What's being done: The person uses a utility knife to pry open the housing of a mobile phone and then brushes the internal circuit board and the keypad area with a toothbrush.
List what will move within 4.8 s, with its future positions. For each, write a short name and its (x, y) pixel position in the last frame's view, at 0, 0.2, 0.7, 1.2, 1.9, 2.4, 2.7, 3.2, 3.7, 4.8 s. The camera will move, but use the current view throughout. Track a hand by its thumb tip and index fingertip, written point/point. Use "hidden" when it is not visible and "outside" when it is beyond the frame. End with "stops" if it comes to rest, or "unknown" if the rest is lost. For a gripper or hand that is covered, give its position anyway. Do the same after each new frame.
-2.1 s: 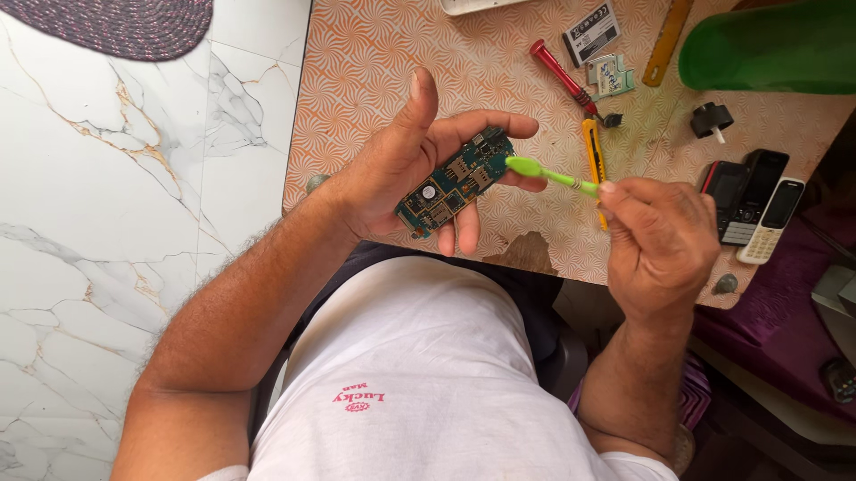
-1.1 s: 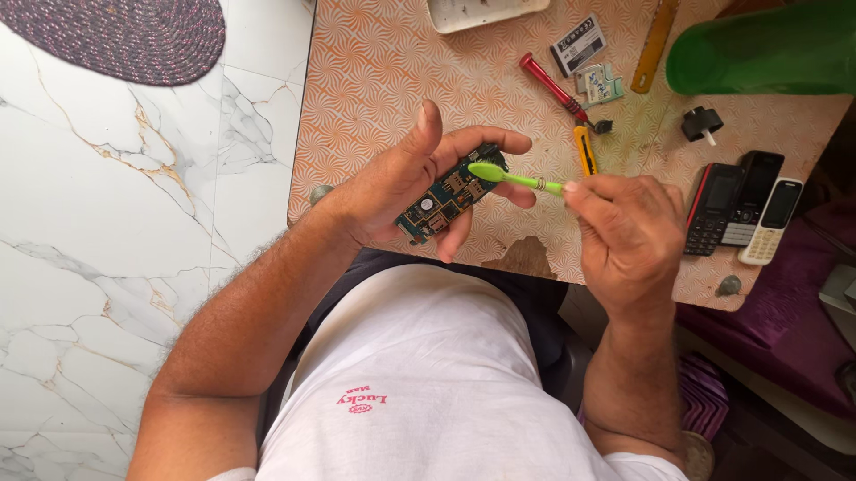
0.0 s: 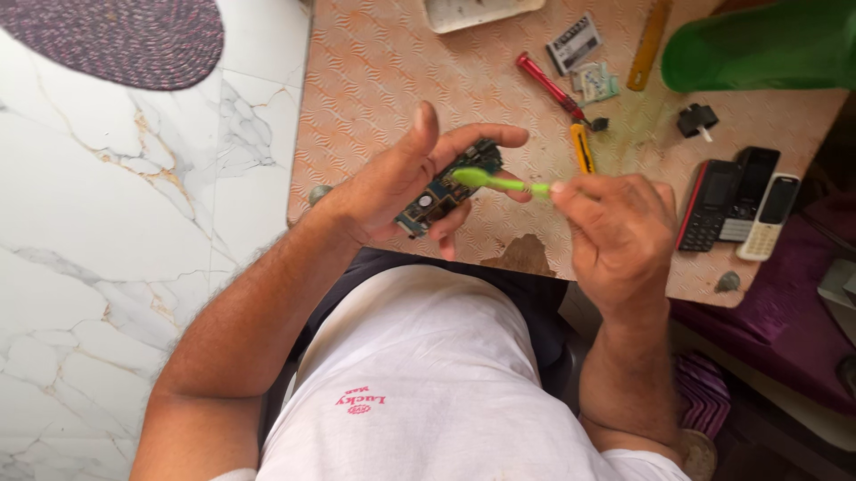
green toothbrush: (540, 188) (536, 192) (538, 179) (532, 190) (503, 200) (485, 218) (499, 210) (511, 216) (483, 222) (499, 232)
left hand: (417, 103)/(521, 135) (414, 98)/(518, 131) (413, 100)/(516, 134) (411, 104)/(515, 135) (402, 99)/(517, 138) (406, 93)/(518, 134) (412, 103)/(516, 141) (443, 120)/(498, 139) (456, 125)/(501, 146) (447, 113)/(499, 134)
right hand: (560, 200)/(556, 192) (560, 206)/(552, 196) (552, 191)/(556, 180) (549, 202)/(548, 192) (529, 205)/(517, 200) (523, 230)/(504, 222) (525, 213)/(513, 210) (534, 220)/(524, 216) (512, 229)/(493, 221) (523, 239)/(513, 230)

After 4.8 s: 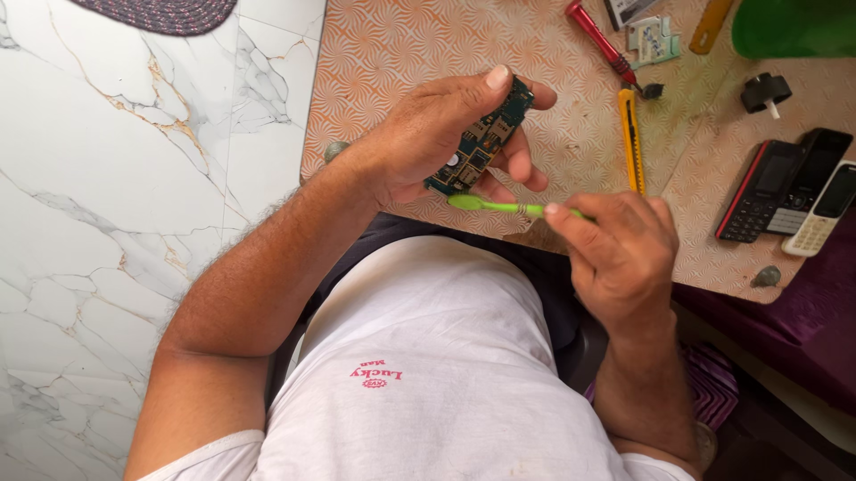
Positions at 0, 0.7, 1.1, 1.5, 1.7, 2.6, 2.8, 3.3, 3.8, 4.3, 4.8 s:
green toothbrush: (536, 210) (575, 179) (555, 188) (536, 183) (551, 164) (571, 153) (584, 163) (584, 123) (597, 152) (604, 160) (579, 163)
left hand: (496, 67)/(549, 98) (478, 52)/(554, 108) (445, 33)/(556, 100) (453, 35)/(555, 85) (448, 42)/(550, 79) (448, 39)/(563, 78) (451, 37)/(566, 84) (465, 47)/(563, 81) (461, 44)/(566, 83) (457, 40)/(563, 83) (471, 55)/(566, 82)
right hand: (562, 219)/(553, 209) (604, 192)/(596, 187) (580, 195)/(568, 191) (573, 184)/(558, 179) (584, 176)/(570, 166) (592, 176)/(590, 161) (594, 187)/(598, 174) (609, 145)/(605, 127) (618, 175)/(617, 163) (624, 178)/(622, 166) (606, 175)/(598, 165)

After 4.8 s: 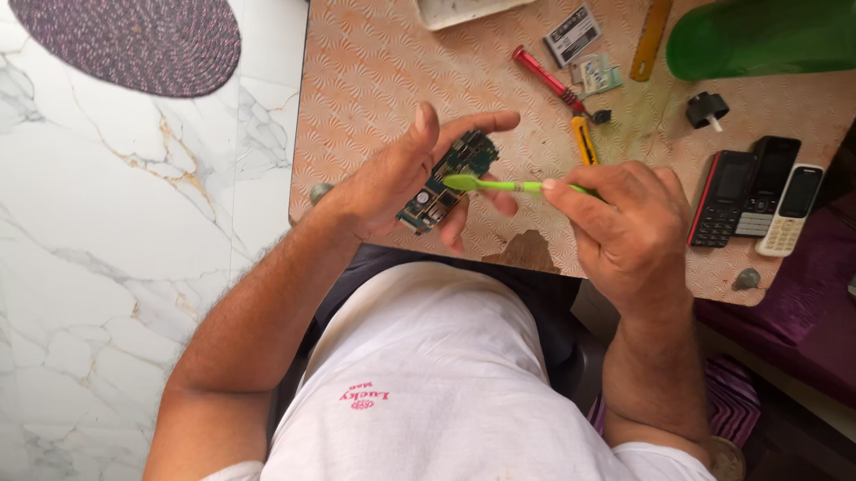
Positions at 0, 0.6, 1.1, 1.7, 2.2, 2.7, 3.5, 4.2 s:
green toothbrush: (532, 186) (483, 209) (480, 227) (555, 178) (567, 201) (577, 189) (525, 183) (528, 186)
left hand: (417, 106)/(514, 117) (411, 95)/(514, 118) (405, 100)/(509, 122) (431, 111)/(517, 131) (450, 128)/(502, 120) (450, 120)/(463, 121) (459, 201)/(499, 135) (456, 200)/(497, 135)
right hand: (559, 195)/(548, 186) (518, 219)/(497, 214) (516, 241)/(490, 226) (573, 190)/(569, 182) (567, 218)/(582, 196) (573, 208)/(588, 185) (535, 198)/(537, 186) (539, 203)/(542, 186)

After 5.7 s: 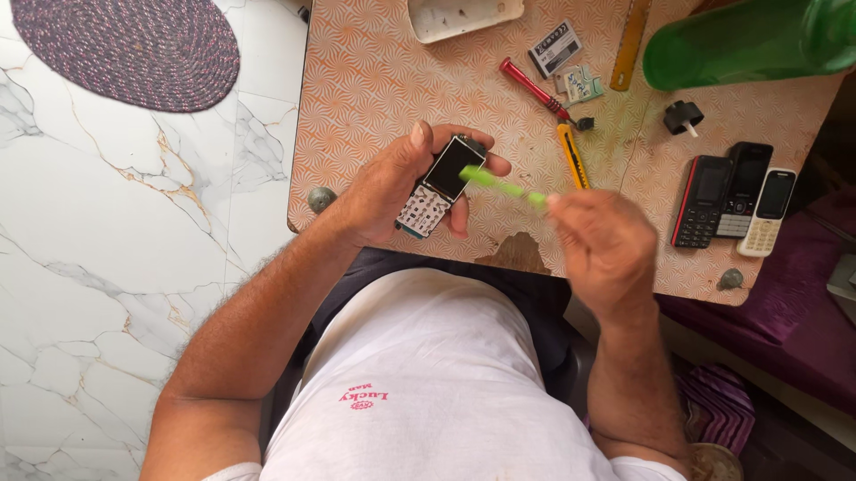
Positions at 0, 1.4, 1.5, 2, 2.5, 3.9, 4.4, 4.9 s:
phone circuit board with screen and keypad: (441, 186) (447, 181) (446, 182) (447, 183) (448, 187) (463, 193) (452, 184) (446, 156)
green toothbrush: (538, 199) (494, 214) (492, 202) (486, 241) (567, 208) (505, 141) (505, 141) (553, 180)
left hand: (415, 125)/(491, 142) (399, 108)/(492, 135) (398, 114)/(491, 134) (399, 109)/(492, 134) (377, 110)/(498, 135) (477, 180)/(497, 182) (461, 167)/(482, 165) (447, 145)/(462, 126)
right hand: (548, 214)/(552, 198) (513, 230)/(506, 217) (513, 220)/(508, 207) (510, 256)/(500, 246) (571, 224)/(584, 217) (508, 165)/(508, 154) (592, 157)/(594, 136) (557, 194)/(570, 178)

